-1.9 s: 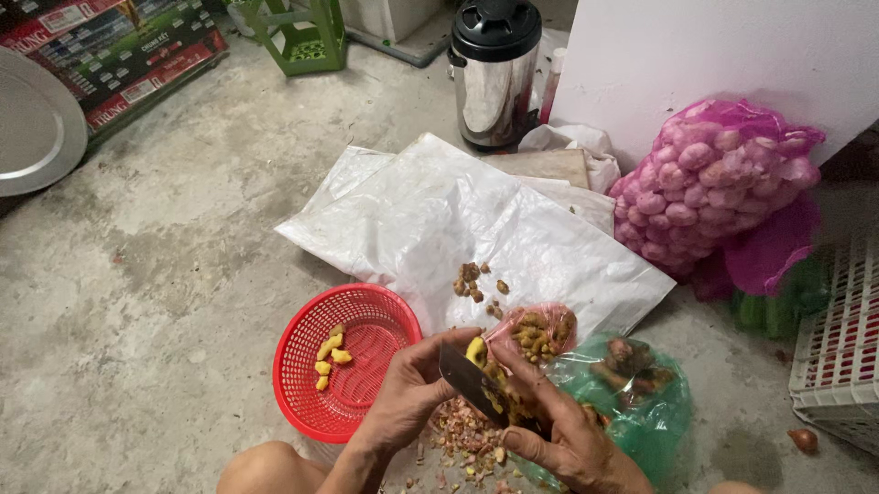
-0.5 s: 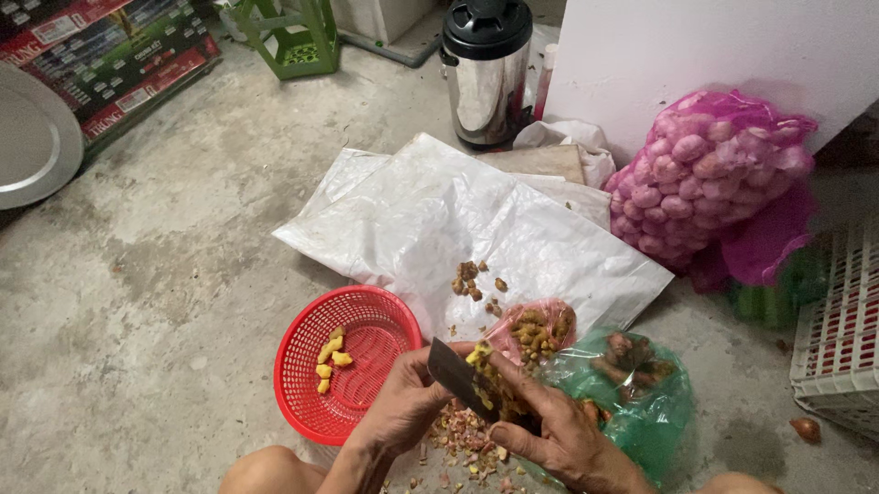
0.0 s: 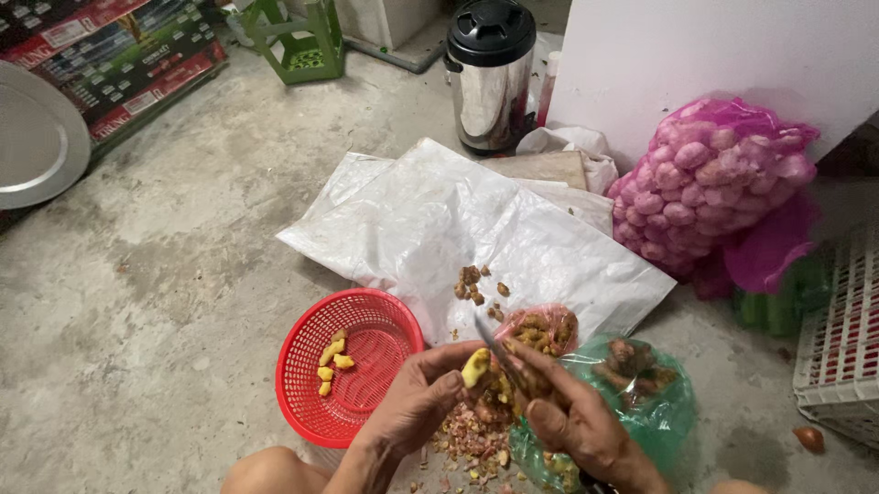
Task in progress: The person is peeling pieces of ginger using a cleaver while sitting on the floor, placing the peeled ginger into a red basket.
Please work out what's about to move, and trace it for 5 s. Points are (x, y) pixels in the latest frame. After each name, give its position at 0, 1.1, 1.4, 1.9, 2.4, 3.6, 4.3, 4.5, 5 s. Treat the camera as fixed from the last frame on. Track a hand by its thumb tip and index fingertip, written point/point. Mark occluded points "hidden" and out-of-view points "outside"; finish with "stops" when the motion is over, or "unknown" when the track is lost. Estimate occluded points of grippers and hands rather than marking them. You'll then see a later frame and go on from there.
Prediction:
cleaver with wooden handle: (511, 368) (479, 401) (479, 397) (529, 355) (476, 392) (471, 381) (518, 351) (486, 375) (488, 368)
peeled yellow ginger piece: (475, 366) (473, 370) (480, 368) (465, 359) (462, 343) (468, 346) (481, 353) (486, 346) (487, 354)
left hand: (457, 378)/(483, 353) (444, 377)/(479, 357) (457, 380)/(481, 355) (451, 375)/(464, 340) (460, 374)/(458, 321) (471, 369)/(462, 333) (468, 375)/(483, 334) (470, 372)/(485, 339) (471, 372)/(488, 362)
right hand: (534, 400)/(517, 351) (515, 426)/(495, 362) (504, 432)/(495, 356) (548, 390)/(528, 337) (496, 431)/(487, 357) (489, 418)/(496, 346) (514, 397)/(512, 343) (504, 409)/(503, 339) (500, 405)/(506, 356)

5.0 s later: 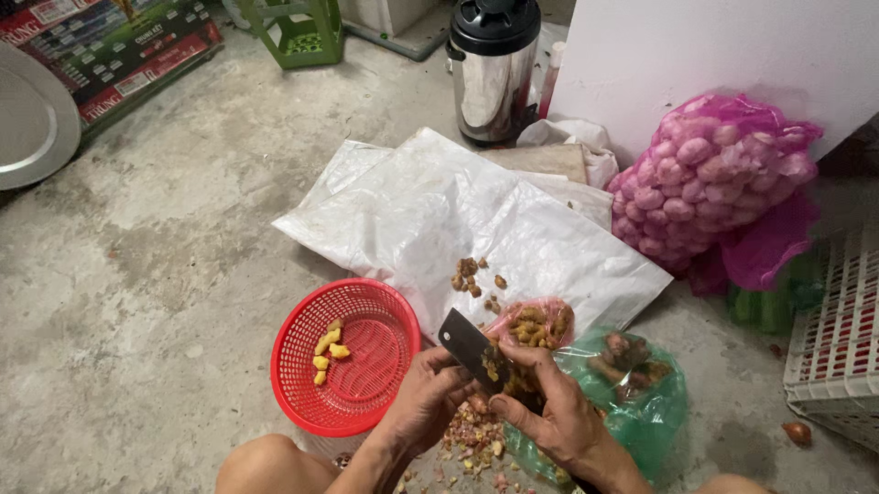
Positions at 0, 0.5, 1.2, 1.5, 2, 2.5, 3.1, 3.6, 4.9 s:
cleaver with wooden handle: (488, 362) (486, 380) (518, 342) (500, 359) (484, 371) (485, 363) (487, 364) (493, 343) (481, 383)
peeled yellow ginger piece: (487, 349) (489, 358) (477, 350) (471, 341) (487, 347) (496, 351) (488, 337) (489, 365) (471, 335)
left hand: (470, 367)/(487, 357) (459, 359)/(484, 369) (468, 370)/(485, 332) (468, 353)/(474, 328) (472, 365)/(479, 344) (480, 373)/(486, 359) (470, 357)/(482, 346) (492, 375)/(492, 360) (461, 354)/(461, 326)
right hand: (499, 400)/(505, 350) (506, 417)/(497, 352) (538, 362)/(507, 337) (516, 385)/(506, 339) (500, 408)/(503, 337) (500, 397)/(501, 348) (502, 400)/(505, 326) (503, 379)/(503, 333) (494, 420)/(500, 333)

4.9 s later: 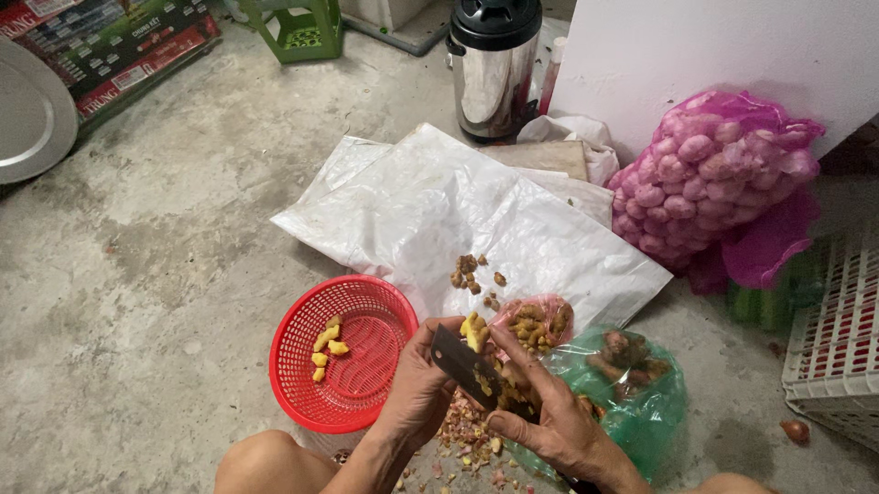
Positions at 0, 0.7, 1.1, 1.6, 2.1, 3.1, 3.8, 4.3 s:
cleaver with wooden handle: (481, 380) (479, 373) (485, 351) (473, 380) (488, 355) (502, 352) (479, 381) (509, 341)
peeled yellow ginger piece: (471, 332) (476, 333) (476, 336) (476, 340) (479, 344) stops
left hand: (461, 351)/(460, 323) (468, 355)/(464, 328) (486, 372)/(479, 343) (459, 353)/(472, 327) (485, 385)/(490, 361) (473, 366)/(481, 331) (467, 361)/(473, 331) (474, 365)/(482, 331)
right hand: (494, 417)/(500, 330) (489, 407)/(498, 330) (494, 383)/(503, 341) (488, 418)/(500, 328) (493, 390)/(502, 339) (514, 379)/(509, 328) (493, 416)/(494, 336) (513, 378)/(512, 330)

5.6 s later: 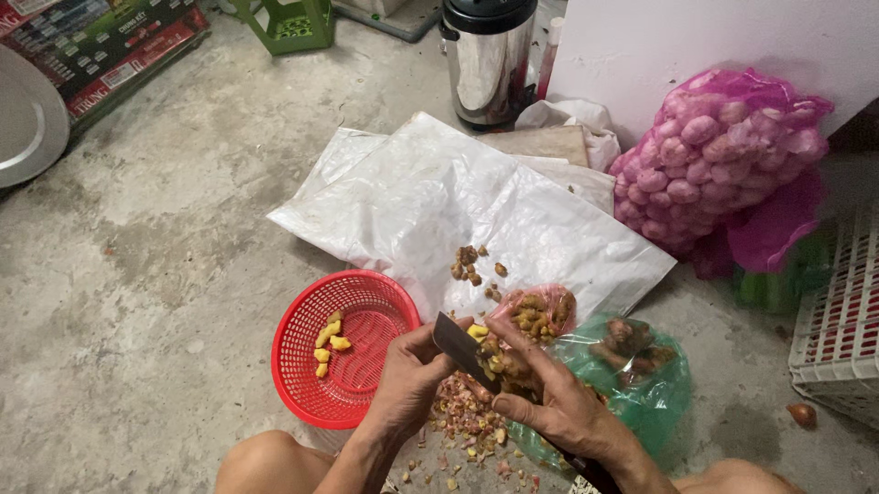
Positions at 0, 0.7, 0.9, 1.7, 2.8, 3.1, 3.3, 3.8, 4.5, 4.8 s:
cleaver with wooden handle: (478, 365) (499, 318) (501, 333) (478, 363) (475, 369) (476, 370) (475, 370) (474, 363) (471, 350) (470, 353)
left hand: (461, 349)/(467, 323) (466, 346)/(477, 324) (458, 332)/(473, 309) (456, 344)/(463, 313) (464, 344)/(468, 308) (463, 344)/(467, 307) (466, 347)/(465, 305) (464, 346)/(464, 310) (459, 335)/(474, 317) (459, 341)/(470, 328)
right hand: (497, 397)/(493, 322) (511, 355)/(507, 311) (514, 359)/(503, 312) (501, 397)/(487, 330) (493, 407)/(481, 338) (496, 409)/(483, 341) (494, 409)/(482, 340) (487, 402)/(483, 338) (484, 391)/(496, 314) (481, 395)/(497, 311)

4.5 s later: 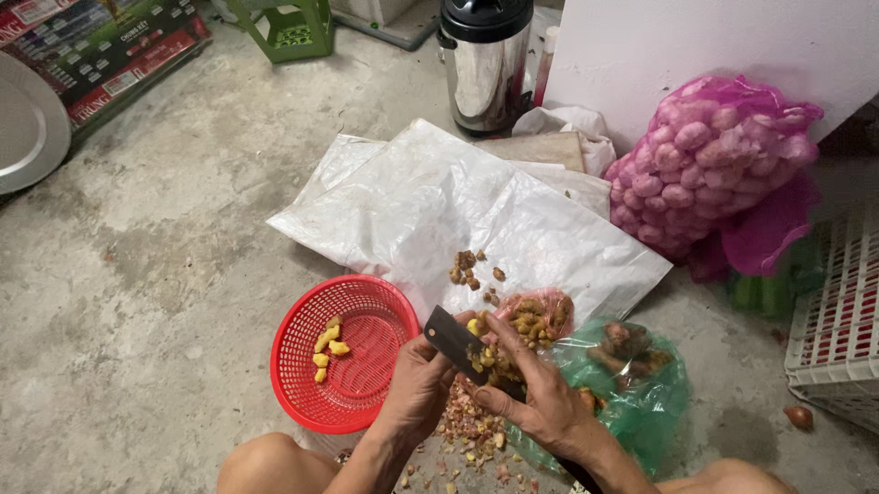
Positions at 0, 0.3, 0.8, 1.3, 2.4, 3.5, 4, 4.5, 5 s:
cleaver with wooden handle: (470, 353) (469, 356) (491, 331) (479, 351) (483, 345) (504, 307) (492, 240) (583, 298) (578, 300)
peeled yellow ginger piece: (474, 327) (476, 332) (476, 330) (477, 329) (456, 338) (370, 352) (357, 355) stops
left hand: (458, 338)/(472, 320) (458, 345)/(469, 331) (477, 365)/(484, 351) (464, 351)/(465, 340) (461, 344)/(468, 327) (368, 352)/(363, 351) (420, 358)/(411, 343) (470, 324)/(466, 309) (455, 254)/(450, 253)
right hand: (482, 393)/(494, 317) (480, 397)/(495, 314) (499, 365)/(499, 322) (493, 384)/(487, 327) (501, 379)/(494, 317) (483, 305)/(482, 308) (485, 249)/(484, 214) (576, 292)/(560, 286) (574, 294)/(553, 299)

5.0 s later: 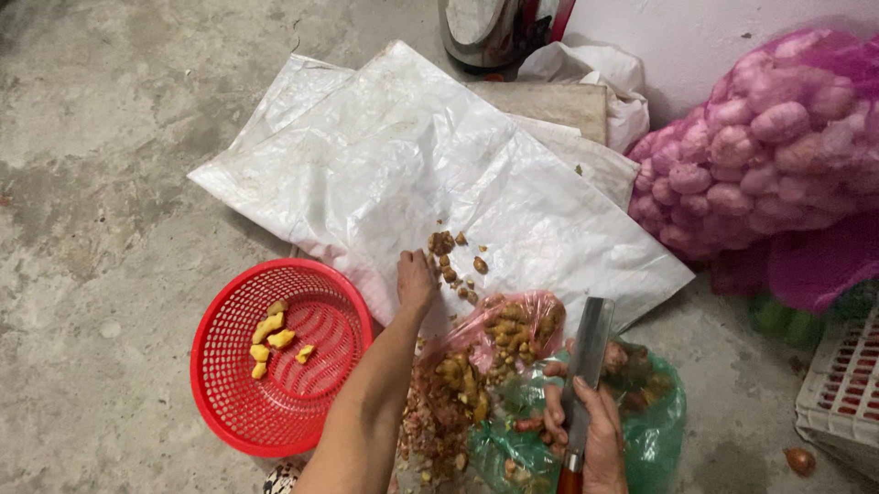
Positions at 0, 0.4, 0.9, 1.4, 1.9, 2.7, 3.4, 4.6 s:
cleaver with wooden handle: (582, 384) (547, 376) outside outside outside outside outside outside
unpeeled brown ginger piece: hidden hidden hidden hidden (449, 442) outside outside hidden
left hand: (431, 259)/(425, 255) (454, 313)/(458, 301) (445, 380)/(451, 367) (486, 368)/(484, 356) (421, 456)/(445, 410) outside/(361, 480) outside outside
right hand: (578, 377)/(548, 372) (577, 374)/(531, 346) outside outside/(795, 487) outside outside outside outside

